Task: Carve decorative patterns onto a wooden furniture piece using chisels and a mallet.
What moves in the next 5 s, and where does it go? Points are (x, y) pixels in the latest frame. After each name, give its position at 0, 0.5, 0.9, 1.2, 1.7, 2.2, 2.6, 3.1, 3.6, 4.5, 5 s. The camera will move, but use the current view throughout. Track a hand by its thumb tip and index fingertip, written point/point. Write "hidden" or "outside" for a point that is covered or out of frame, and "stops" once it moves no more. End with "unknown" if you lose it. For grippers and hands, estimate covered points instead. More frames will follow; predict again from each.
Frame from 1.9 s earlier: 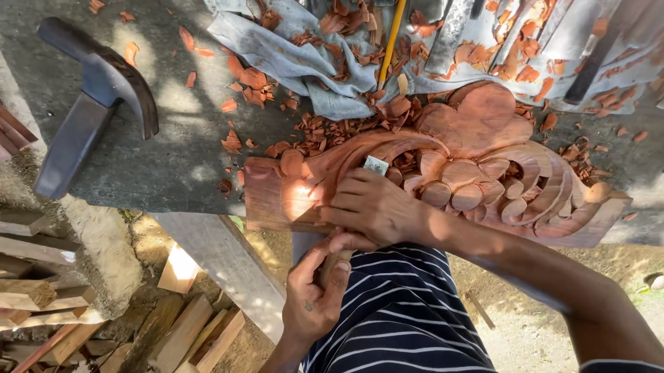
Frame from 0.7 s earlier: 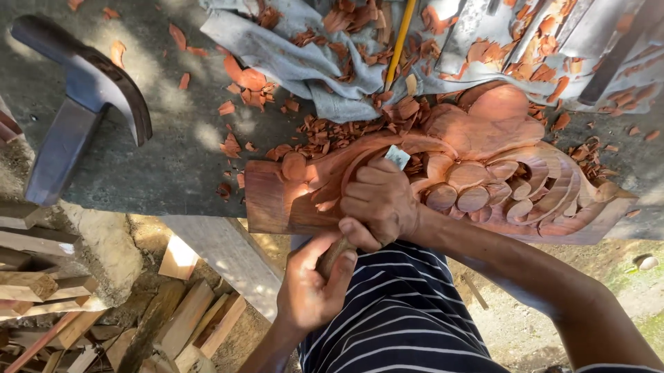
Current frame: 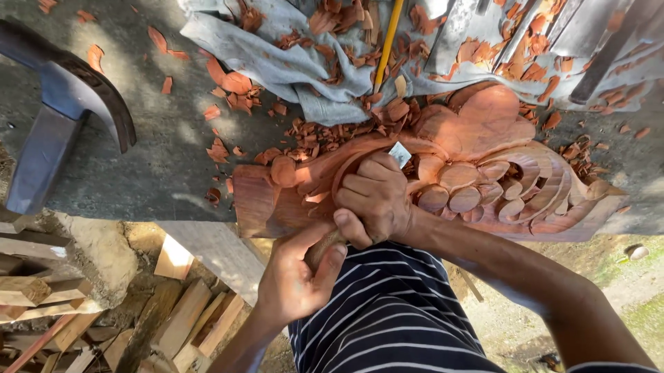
wide chisel with wooden handle: (358, 209) (360, 203) (353, 212) (362, 198) (340, 275) (323, 224) (320, 222) (324, 216) (332, 220) (333, 209) (372, 314)
left hand: (339, 244)/(341, 225) (336, 237)/(336, 220) (334, 248)/(338, 225) (329, 229)/(338, 213) (326, 316)/(330, 296) (309, 262)/(313, 246) (304, 258)/(304, 245) (303, 252)/(298, 249) (311, 257)/(315, 245) (303, 245)/(300, 234) (345, 349)/(350, 312)
right hand: (337, 216)/(349, 207) (338, 209)/(349, 203) (333, 234)/(350, 213) (333, 214)/(351, 196) (315, 304)/(336, 274) (292, 253)/(320, 221) (292, 249)/(321, 218) (299, 229)/(318, 217) (308, 230)/(323, 217) (309, 223)/(325, 211) (344, 318)/(369, 313)

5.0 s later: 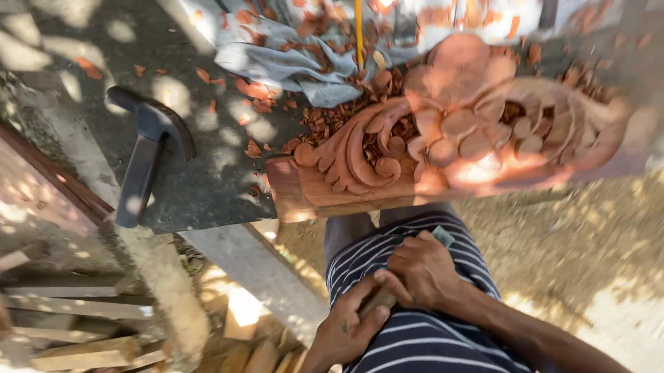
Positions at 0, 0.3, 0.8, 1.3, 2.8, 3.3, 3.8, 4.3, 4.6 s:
wide chisel with wooden handle: (405, 277) (407, 254) (435, 215) (441, 204) (441, 209) (440, 206) (418, 199) (431, 213) (433, 210)
left hand: (383, 314)/(384, 280) (411, 298)/(402, 268) (460, 243)/(454, 228) (469, 227)/(466, 218) (471, 232)/(460, 222) (466, 229)/(459, 217) (450, 232)/(446, 225) (448, 240)/(447, 225) (458, 233)/(455, 224)
right hand: (376, 281)/(403, 278) (393, 282)/(411, 254) (439, 243)/(433, 217) (437, 227)/(441, 209) (434, 225)/(438, 211) (431, 223)/(437, 209) (422, 215)/(431, 201) (436, 237)/(433, 207) (433, 239)/(431, 211)

